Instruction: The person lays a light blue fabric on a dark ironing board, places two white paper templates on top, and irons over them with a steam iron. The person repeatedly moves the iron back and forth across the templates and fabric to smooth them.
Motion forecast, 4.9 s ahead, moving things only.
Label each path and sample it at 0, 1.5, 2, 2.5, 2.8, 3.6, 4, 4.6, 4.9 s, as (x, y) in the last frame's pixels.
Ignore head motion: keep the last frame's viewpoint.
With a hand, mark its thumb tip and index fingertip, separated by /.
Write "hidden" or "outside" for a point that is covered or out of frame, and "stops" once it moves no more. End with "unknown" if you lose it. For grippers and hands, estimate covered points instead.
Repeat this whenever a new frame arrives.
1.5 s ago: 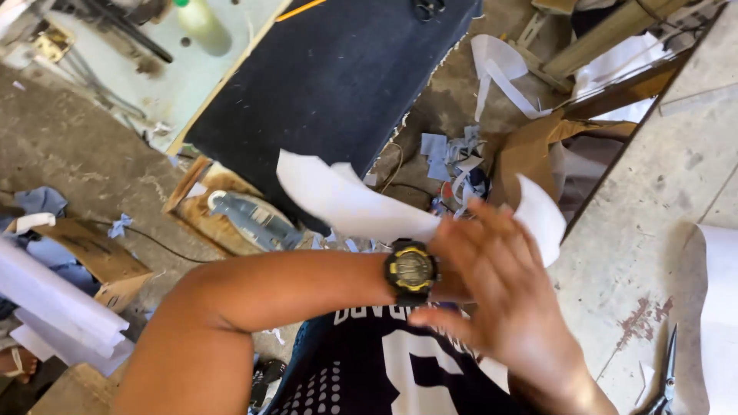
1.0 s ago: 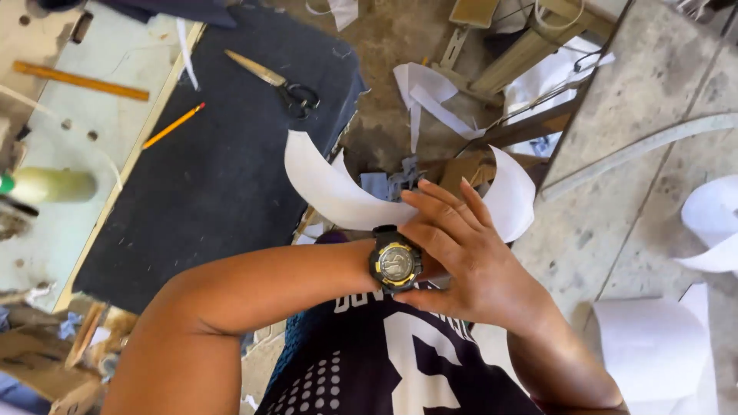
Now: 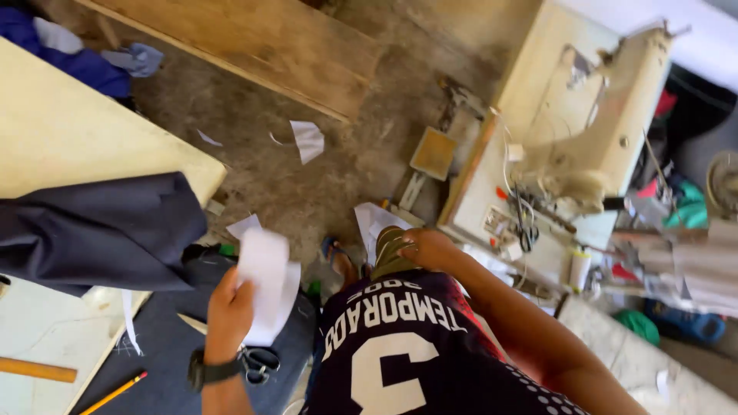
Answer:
white paper template: (265, 277) hidden hidden (318, 143) (362, 21) outside outside outside (218, 10)
white paper template: hidden hidden hidden hidden hidden hidden hidden (324, 36) (327, 56)
right hand: (400, 252)/(404, 241) outside outside outside outside outside outside outside outside

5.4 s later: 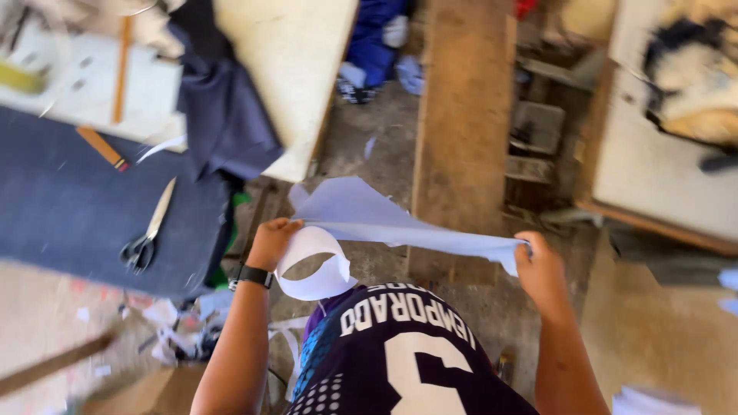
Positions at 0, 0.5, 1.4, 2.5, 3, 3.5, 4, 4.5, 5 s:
light blue fabric: (381, 221) (296, 245) (57, 293) outside (65, 189) (61, 185) (89, 190) (77, 190) (85, 193)
white paper template: (311, 248) (189, 330) (30, 413) outside outside (14, 243) (40, 245) outside outside
black-handled scissors: (150, 231) (150, 231) (150, 231) (150, 231) (150, 231) (165, 216) (197, 203) (178, 99) (173, 129)
left hand: (301, 224)/(296, 235) (134, 316)/(143, 319) outside outside outside outside outside outside outside
right hand: (519, 244)/(516, 234) (346, 205)/(335, 197) (58, 191)/(58, 194) outside (106, 263)/(117, 253) (149, 228)/(165, 231) (180, 197)/(194, 199) (162, 102)/(172, 95) (152, 258)/(165, 261)

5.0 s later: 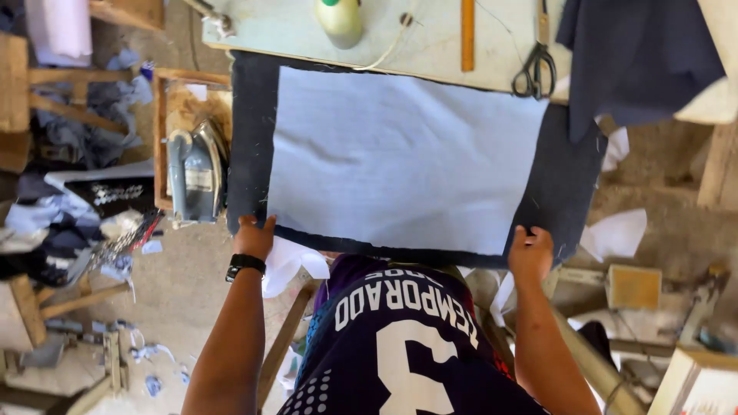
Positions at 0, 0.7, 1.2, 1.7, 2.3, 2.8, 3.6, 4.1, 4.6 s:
light blue fabric: (404, 161) (391, 178) (387, 184) stops
white paper template: (291, 258) (289, 258) (279, 267) (357, 220) (399, 143) (412, 150) (407, 151) (407, 151) (402, 155)
white paper template: hidden hidden (243, 320) (320, 261) (397, 165) (416, 175) (391, 213) stops
left hand: (274, 221)/(255, 226) (269, 230)/(267, 234) (283, 238)/(276, 244) (299, 253)/(295, 241) (316, 132)/(314, 129) (385, 173)/(393, 145) (314, 190)/(313, 187) (299, 194)/(290, 185) (320, 164)/(332, 143)
right hand: (520, 228)/(530, 230) (497, 264)/(508, 261) (390, 253)/(396, 237) (386, 234)/(386, 231) (471, 151)/(473, 147) (452, 183)/(444, 185) (474, 224)/(479, 217) (475, 225)/(485, 217) (473, 190)/(468, 169)

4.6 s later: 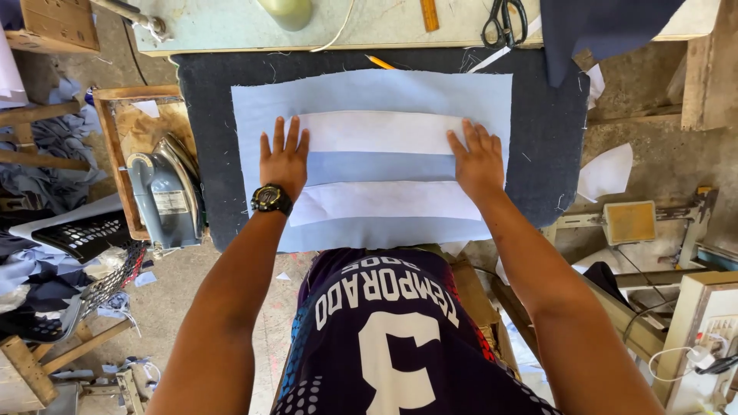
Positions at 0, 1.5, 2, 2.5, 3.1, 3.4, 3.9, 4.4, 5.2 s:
left hand: (297, 157)/(304, 132) (321, 160)/(297, 134) (343, 168)/(326, 137) (341, 167)/(325, 137) (318, 143)/(297, 124) (315, 142)/(285, 117) (302, 143)/(275, 135) (288, 151)/(272, 141) (344, 231)/(325, 200)
right hand: (461, 152)/(452, 132) (439, 139)/(462, 113) (459, 142)/(482, 134) (461, 125)/(482, 117) (461, 121)/(462, 116) (459, 119)/(464, 112) (459, 117)/(463, 107) (457, 121)/(470, 103) (431, 217)/(447, 188)

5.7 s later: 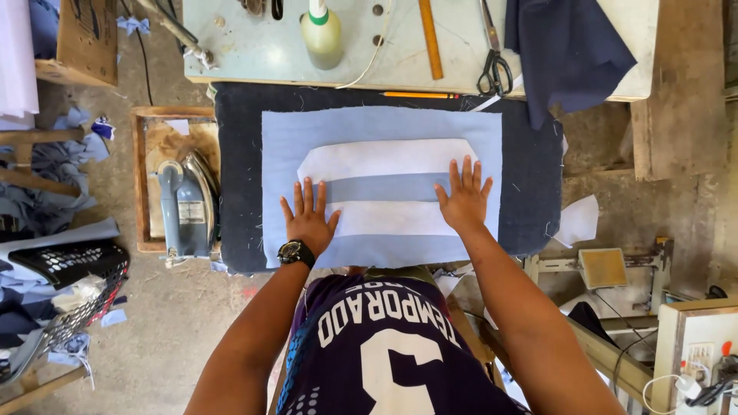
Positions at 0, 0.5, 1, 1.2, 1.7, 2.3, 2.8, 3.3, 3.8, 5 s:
steam iron: (188, 205) (188, 205) (188, 205) (188, 205) (182, 199) (180, 194) (165, 232) (352, 209) (440, 240) (446, 251)
left hand: (338, 209)/(321, 183) (324, 185)/(309, 164) (341, 193)/(338, 170) (323, 185)/(305, 160) (186, 158)/(161, 150) (195, 179)/(159, 140) (165, 248)/(153, 244) (373, 265)/(363, 227) (414, 261)/(420, 231) (399, 234)/(405, 203)
right hand: (434, 183)/(453, 161) (431, 180)/(452, 163) (432, 181)/(459, 167) (436, 179)/(463, 167) (472, 217)/(492, 209) (491, 265)/(517, 264) (436, 220)/(441, 211) (348, 219)/(375, 176) (445, 237)/(465, 209) (444, 235)/(456, 217)

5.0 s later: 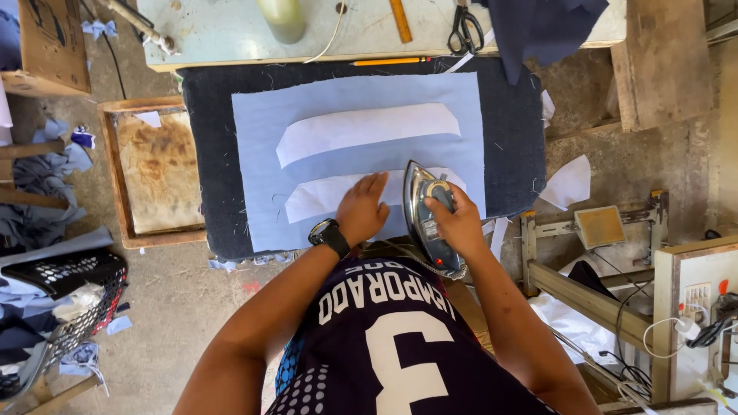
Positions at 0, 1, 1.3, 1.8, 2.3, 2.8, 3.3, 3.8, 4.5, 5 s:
steam iron: (432, 219) (358, 203) (348, 202) (299, 215) (292, 214) (359, 198) (453, 188) (445, 187) (363, 196) (302, 213)
left hand: (383, 206)/(387, 175) (298, 222)/(283, 202) (263, 215)/(236, 203) (266, 232)/(232, 221) (265, 231)/(232, 221) (335, 208)/(312, 188) (347, 186)/(308, 185) (323, 198)/(286, 202) (279, 217)/(243, 224) (254, 229)/(213, 231)
right hand: (428, 201)/(439, 183) (335, 194)/(348, 177) (320, 194)/(334, 175) (265, 210)/(281, 188) (257, 209)/(274, 185) (332, 192)/(347, 169) (433, 183)/(441, 164) (424, 185)/(430, 165) (340, 201)/(347, 177) (269, 218)/(280, 190)

